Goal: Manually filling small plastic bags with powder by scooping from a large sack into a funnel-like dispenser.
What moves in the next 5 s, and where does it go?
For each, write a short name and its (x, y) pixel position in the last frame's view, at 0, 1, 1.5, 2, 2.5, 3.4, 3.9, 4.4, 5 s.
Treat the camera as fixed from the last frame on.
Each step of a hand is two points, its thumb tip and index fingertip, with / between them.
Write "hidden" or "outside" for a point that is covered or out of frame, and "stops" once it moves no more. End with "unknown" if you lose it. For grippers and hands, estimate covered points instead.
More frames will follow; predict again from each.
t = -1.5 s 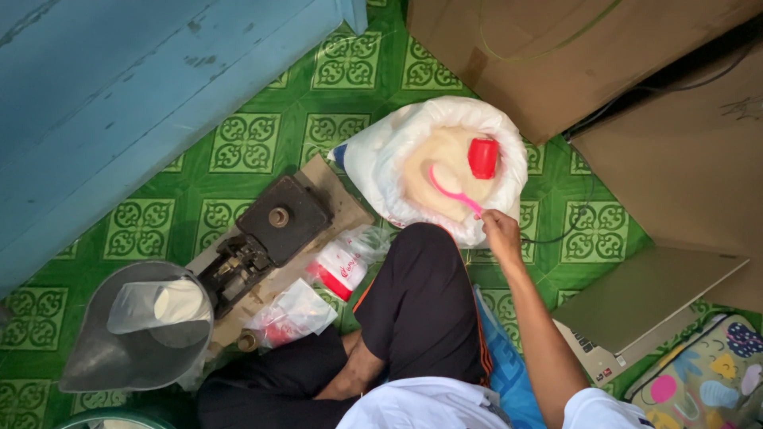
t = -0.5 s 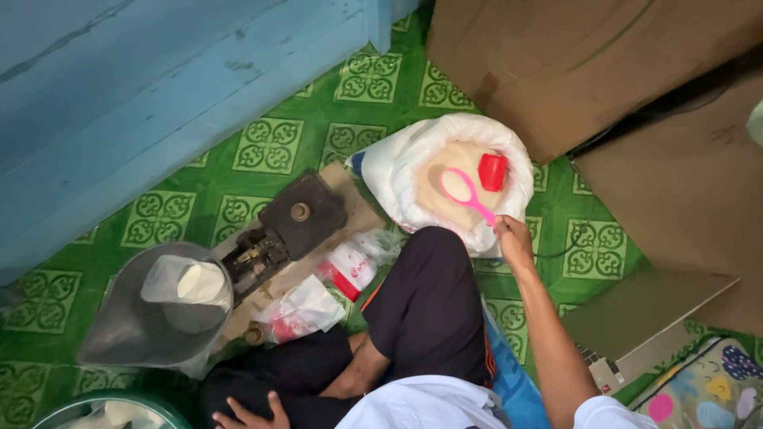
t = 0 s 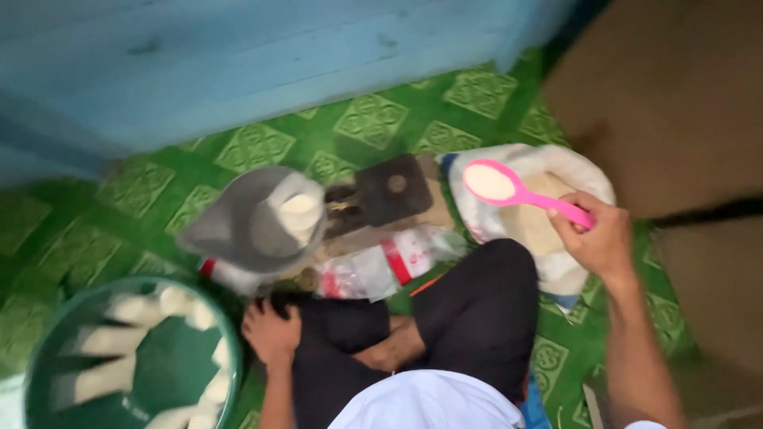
pink plastic spoon: (522, 194) (317, 175) (304, 188) (301, 192) (299, 192) (304, 191) (308, 187) (309, 184) (299, 196)
right hand: (554, 212)/(557, 210) (340, 168)/(339, 160) (318, 182)/(322, 170) (314, 184)/(320, 175) (315, 185)/(322, 177) (318, 187)/(322, 176) (324, 184)/(324, 172) (325, 185)/(328, 168) (315, 196)/(318, 187)

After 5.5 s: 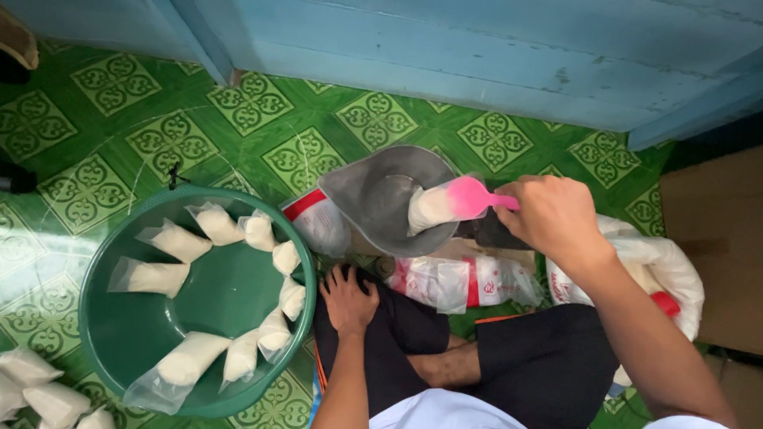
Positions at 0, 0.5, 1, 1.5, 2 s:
pink plastic spoon: (484, 199) (487, 201) (616, 228) (665, 339) (641, 327)
left hand: (365, 284)/(354, 271) (365, 284)/(354, 273) (364, 285)/(349, 273) (365, 288)/(348, 274) (376, 294)/(378, 290)
right hand: (502, 209)/(503, 201) (506, 214)/(506, 206) (649, 252)/(651, 240) (668, 358)/(673, 355) (641, 340)/(644, 337)

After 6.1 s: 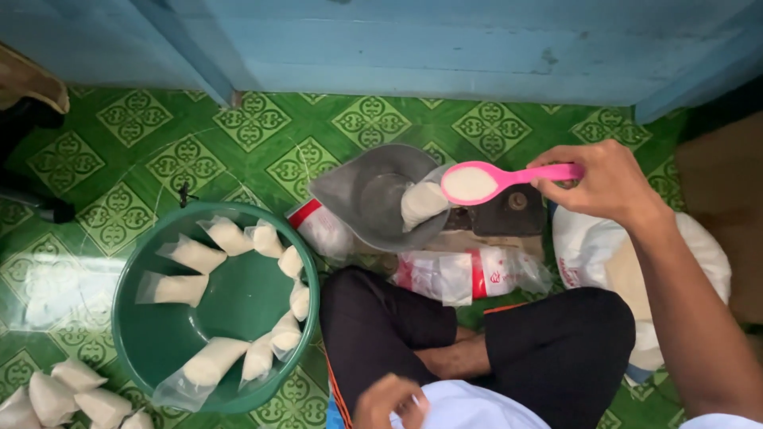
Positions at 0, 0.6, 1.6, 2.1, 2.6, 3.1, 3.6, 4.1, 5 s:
pink plastic spoon: (505, 179) (476, 186) (462, 185) (471, 183) (475, 181) (463, 183) (456, 184) (468, 180) (449, 186)
left hand: (416, 387)/(413, 390) (387, 369)/(389, 408) stops
right hand: (546, 181)/(534, 168) (504, 186)/(494, 175) (486, 187)/(478, 173) (494, 186)/(491, 171) (499, 185)/(496, 169) (482, 186)/(479, 171) (474, 186)/(475, 169) (488, 184)/(488, 165) (466, 185)/(466, 173)

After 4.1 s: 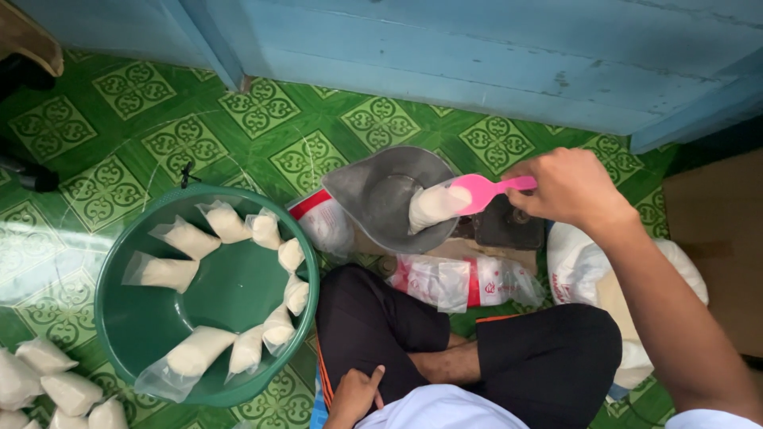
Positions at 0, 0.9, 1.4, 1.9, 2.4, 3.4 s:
pink plastic spoon: (491, 188) (471, 192) (473, 192) (466, 198) (470, 199) (697, 314)
left hand: (383, 368)/(384, 405) (384, 368)/(384, 406) (383, 368)/(383, 407) (383, 368)/(384, 407) (383, 369)/(384, 406) (372, 364)/(367, 401)
right hand: (512, 194)/(512, 176) (490, 193)/(488, 182) (489, 192)/(489, 183) (480, 198)/(484, 190) (488, 207)/(488, 191) (700, 340)/(701, 335)

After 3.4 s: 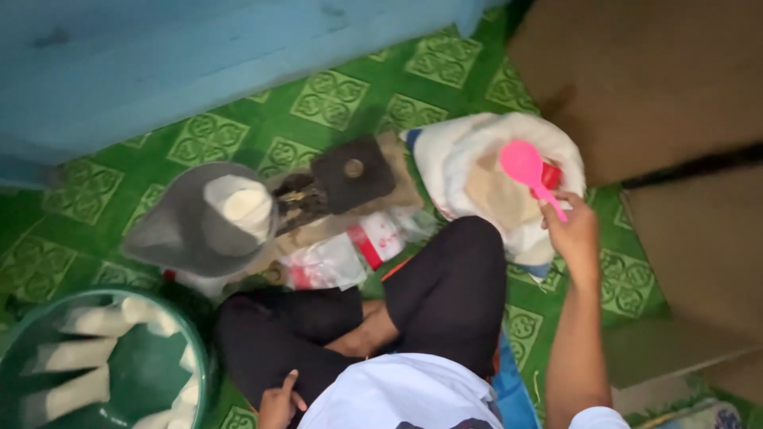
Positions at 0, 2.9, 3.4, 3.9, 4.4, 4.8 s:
pink plastic spoon: (534, 181) (531, 198) (473, 181) (318, 179) (256, 176) (245, 181)
left hand: (296, 373)/(304, 408) (306, 362)/(307, 380) (261, 314)/(251, 311) (250, 312)/(248, 311) (251, 306)/(246, 305) (252, 305)/(246, 303)
right hand: (544, 205)/(547, 198) (544, 224)/(548, 215) (509, 194)/(510, 175) (354, 176)/(345, 162) (279, 167)/(276, 154) (266, 174)/(261, 161)

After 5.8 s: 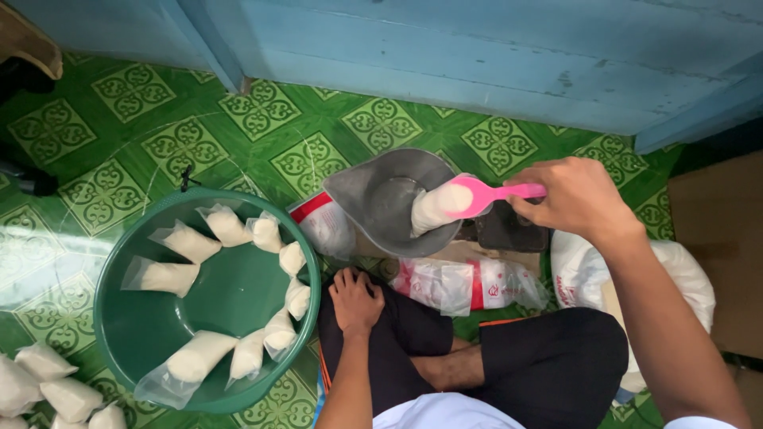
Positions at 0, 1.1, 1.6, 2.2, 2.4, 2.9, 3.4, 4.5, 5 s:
pink plastic spoon: (491, 194) (484, 200) (586, 208) (656, 341) (649, 332) (625, 304) (642, 309) (637, 311) (684, 279)
left hand: (372, 287)/(366, 283) (369, 286)/(365, 284) (371, 287)/(361, 280) (368, 285)/(360, 278) (365, 286)/(359, 280) (358, 285)/(351, 279) (360, 286)/(355, 282) (360, 281)/(351, 274) (368, 287)/(364, 282)
right hand: (516, 197)/(511, 183) (511, 209)/(517, 213) (617, 228)/(619, 214) (658, 370)/(660, 356) (651, 357)/(646, 349) (622, 300)/(612, 312) (639, 344)/(638, 332) (643, 348)/(629, 335) (715, 318)/(716, 306)

